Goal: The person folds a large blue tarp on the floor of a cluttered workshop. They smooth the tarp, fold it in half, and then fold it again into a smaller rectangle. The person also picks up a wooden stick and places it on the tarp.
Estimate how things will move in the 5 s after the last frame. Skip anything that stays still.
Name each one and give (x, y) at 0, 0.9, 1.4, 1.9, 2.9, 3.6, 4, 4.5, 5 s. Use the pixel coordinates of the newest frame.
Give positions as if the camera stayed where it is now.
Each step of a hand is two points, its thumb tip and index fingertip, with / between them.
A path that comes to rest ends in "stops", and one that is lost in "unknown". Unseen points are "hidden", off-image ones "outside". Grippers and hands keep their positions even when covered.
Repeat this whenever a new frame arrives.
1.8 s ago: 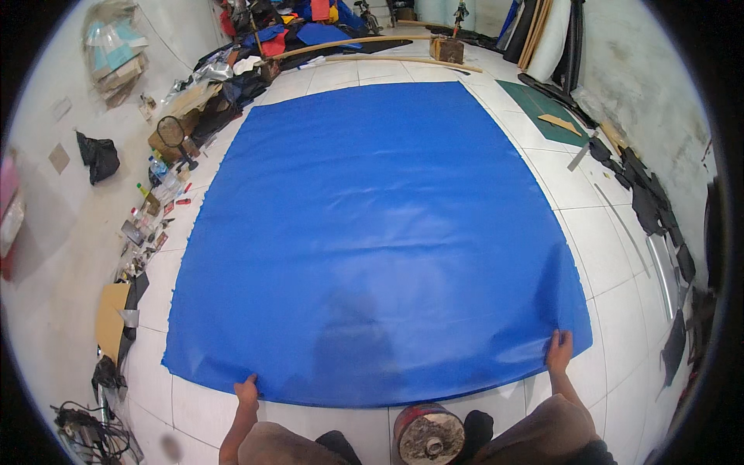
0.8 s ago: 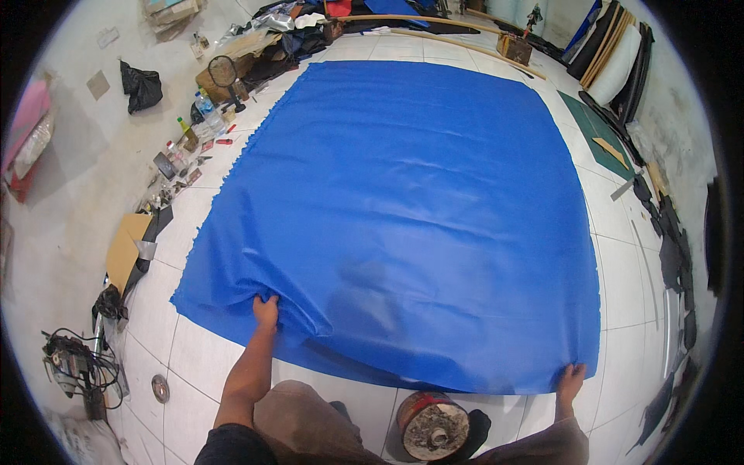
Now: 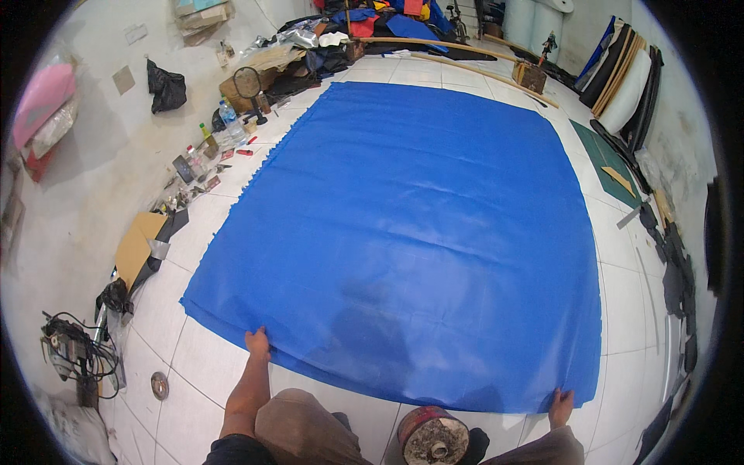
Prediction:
large blue tarp: (413, 227) (409, 226) (412, 231) (453, 226) (445, 215) (446, 212) (455, 229) (479, 267) (451, 269)
left hand: (264, 327)/(259, 327) (271, 353)/(262, 347) (282, 338)/(265, 330) (270, 272)/(255, 273) (270, 336)/(265, 321) (279, 363)/(277, 354) (282, 365)/(274, 347) (239, 287)/(233, 266) (296, 360)/(279, 355)
right hand: (559, 391)/(563, 397) (564, 391)/(573, 389) (587, 387)/(592, 386) (537, 411)/(541, 413) (537, 300)/(536, 313) (524, 284)/(536, 288) (549, 324)/(554, 325) (511, 389)/(505, 394) (561, 352)/(558, 359)

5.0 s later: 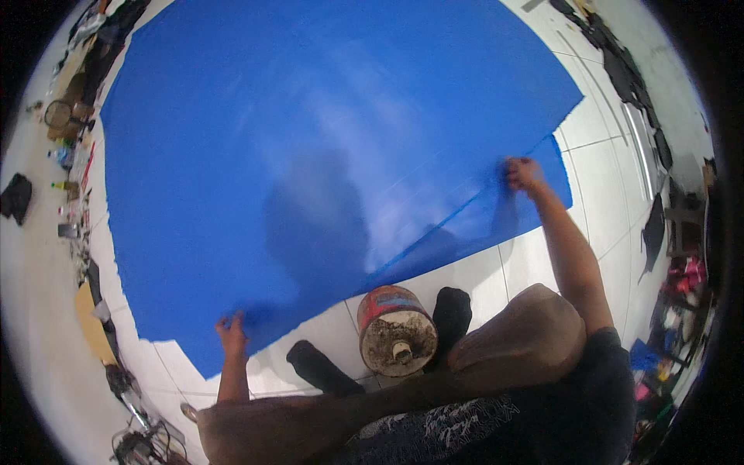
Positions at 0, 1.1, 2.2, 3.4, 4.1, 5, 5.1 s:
large blue tarp: (314, 122) (343, 114) (314, 89) (324, 69) (285, 101) (302, 87) (291, 92)
left hand: (237, 311)/(226, 315) (249, 320)/(234, 324) (285, 294)/(254, 271) (265, 250)/(233, 241) (250, 232)/(244, 241) (202, 203)/(199, 206) (212, 205)/(211, 208)
right hand: (508, 159)/(509, 166) (542, 150)/(542, 153) (553, 205)/(557, 205) (547, 198)/(559, 202) (558, 211)/(564, 216) (531, 273)/(520, 265) (516, 272)/(504, 271)

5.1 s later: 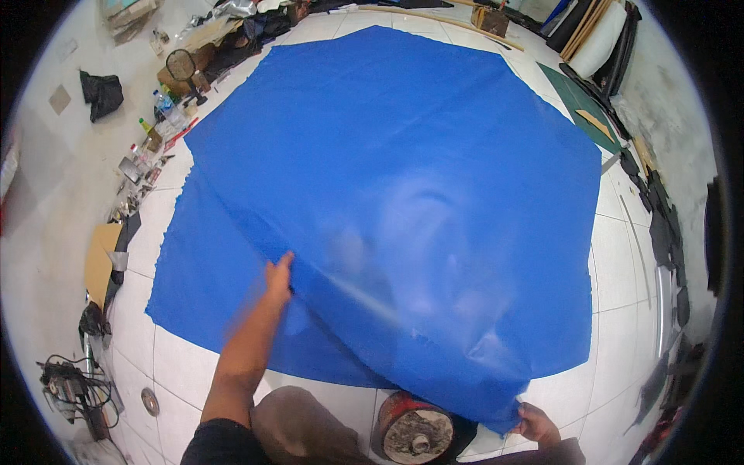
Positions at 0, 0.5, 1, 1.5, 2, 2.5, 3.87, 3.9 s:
large blue tarp: (407, 198) (402, 189) (415, 186) (410, 192) (408, 207) (405, 208) (381, 203) (383, 202)
left hand: (290, 254)/(284, 254) (353, 312)/(345, 304) (302, 321)/(307, 314) (285, 335)/(275, 325) (241, 331)/(228, 325) (224, 358)/(222, 350) (192, 287)/(175, 283) (190, 289)/(171, 287)
right hand: (524, 406)/(513, 405) (504, 365)/(505, 368) (529, 302)/(532, 307) (522, 258)/(525, 260) (507, 353)/(503, 358) (556, 316)/(564, 328) (557, 382)/(545, 382) (557, 379)/(545, 380)

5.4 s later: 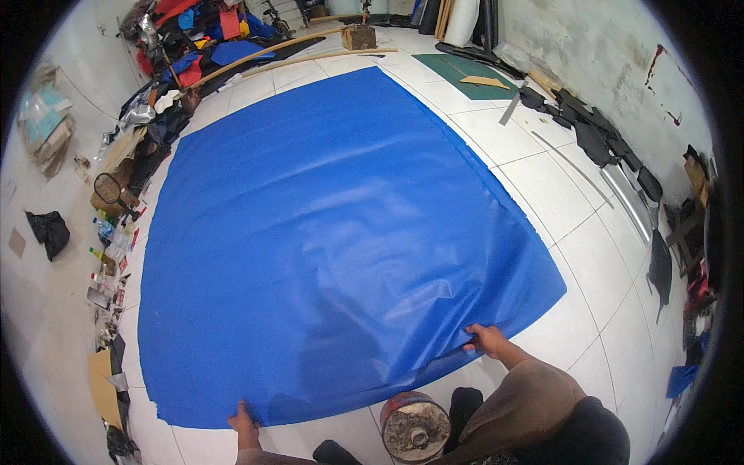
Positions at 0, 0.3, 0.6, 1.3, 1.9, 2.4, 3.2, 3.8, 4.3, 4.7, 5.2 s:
large blue tarp: (325, 238) (334, 246) (345, 247) (364, 248) (367, 248) (368, 248) (311, 243) (259, 297) (255, 299) (262, 305) (261, 295)
left hand: (240, 401)/(234, 410) (235, 401)/(236, 408) (233, 400)/(240, 406) (229, 401)/(233, 408) (234, 406)/(232, 410) (231, 407)/(230, 409) (227, 422)/(225, 420) (211, 417)/(200, 422) stops
right hand: (469, 327)/(465, 329) (490, 321)/(484, 324) (506, 305)/(508, 308) (533, 288)/(538, 297) (538, 299)/(546, 312) (539, 295)/(554, 288) (472, 336)/(483, 312) (483, 334)/(485, 307) stops

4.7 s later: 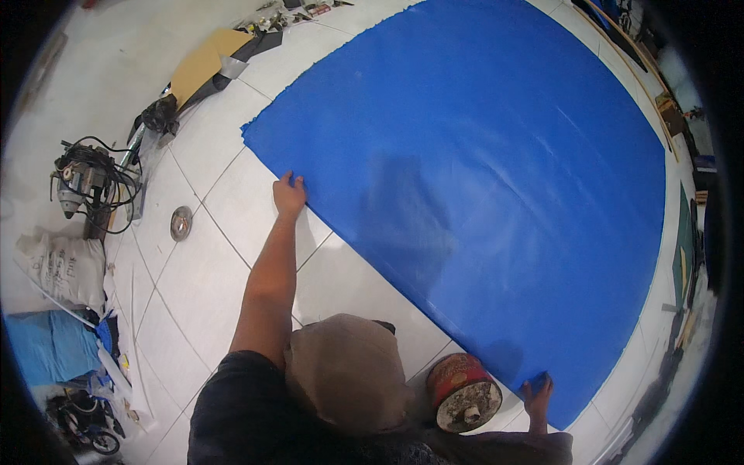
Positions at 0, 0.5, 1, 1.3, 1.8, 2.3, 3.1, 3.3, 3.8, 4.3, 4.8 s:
large blue tarp: (488, 174) (496, 168) (506, 170) (501, 209) (528, 240) (565, 258) (584, 255) (590, 247) (580, 219) (556, 180) (519, 153)
red tin can with crusty lid: (464, 394) (464, 394) (464, 394) (464, 394) (464, 394) (464, 394) (464, 394) (464, 394) (464, 394) (459, 393) (483, 396)
left hand: (302, 179)/(292, 172) (300, 184)/(288, 173) (380, 271)/(393, 248) (379, 272)/(390, 252) (369, 265)/(380, 245) (366, 260)/(377, 238) (362, 260)/(376, 234) (366, 261)/(378, 234) (367, 270)/(374, 242) (387, 279)/(396, 241) (391, 282)/(402, 242)
right hand: (526, 386)/(548, 375) (526, 383)/(546, 374) (523, 387)/(546, 377) (518, 393)/(538, 380) (509, 393)/(525, 381) (508, 390)/(526, 380) (547, 404)/(557, 410) (550, 407)/(562, 413) (553, 405)/(568, 408) (461, 421)/(457, 396) (487, 414)/(498, 398)

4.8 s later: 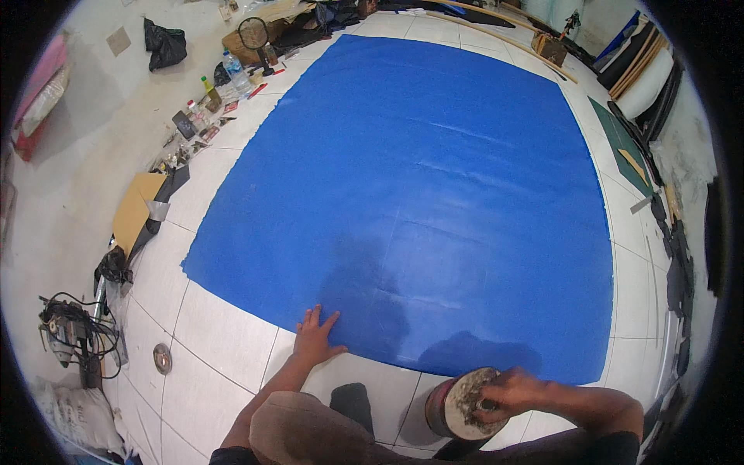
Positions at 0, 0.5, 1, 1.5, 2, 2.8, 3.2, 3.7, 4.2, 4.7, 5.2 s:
red tin can with crusty lid: (467, 406) (464, 339) (461, 334) stops
left hand: (345, 350)/(337, 313) (342, 357)/(333, 320) (436, 386)/(409, 362) (185, 379)/(163, 346) (682, 337)/(656, 333) (692, 134)/(683, 135) (676, 200)/(672, 206) (640, 81)/(635, 88) (649, 127)/(651, 137) (644, 76)/(642, 83) (644, 74)/(644, 82)
right hand: (480, 419)/(484, 399) (466, 358)/(471, 342) (551, 446)/(556, 423) unknown

